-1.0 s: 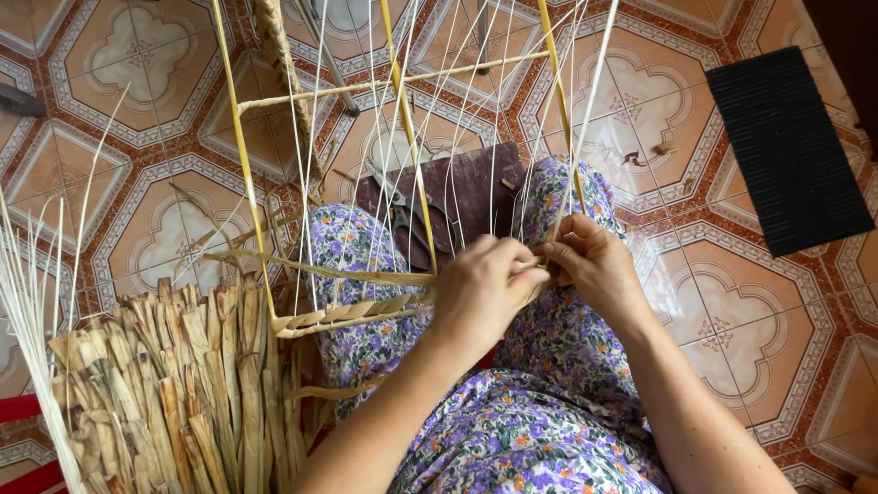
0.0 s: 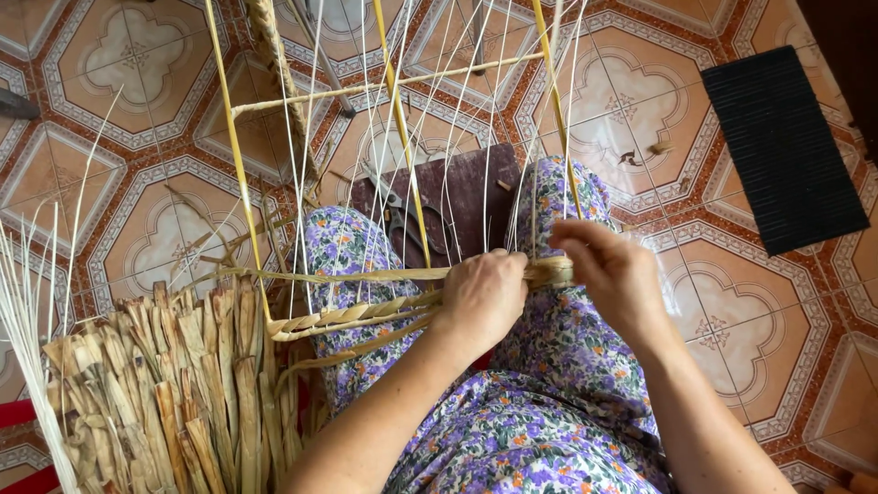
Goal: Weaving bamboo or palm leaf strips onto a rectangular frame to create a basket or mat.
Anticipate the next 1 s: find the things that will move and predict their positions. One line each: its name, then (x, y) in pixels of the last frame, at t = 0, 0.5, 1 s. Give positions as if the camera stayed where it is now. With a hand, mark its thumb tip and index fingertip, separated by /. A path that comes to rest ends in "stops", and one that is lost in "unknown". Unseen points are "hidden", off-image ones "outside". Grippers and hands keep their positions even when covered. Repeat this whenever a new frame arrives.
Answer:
tan dried palm leaf strip: (373, 343) (365, 312) (350, 249)
greenish dried palm leaf strip: (377, 276) (372, 279) (354, 278)
left hand: (512, 275)/(510, 277) (503, 286)/(499, 271) (492, 260)/(478, 241)
right hand: (564, 244)/(556, 227) (550, 257)/(541, 236) (521, 266)/(521, 250)

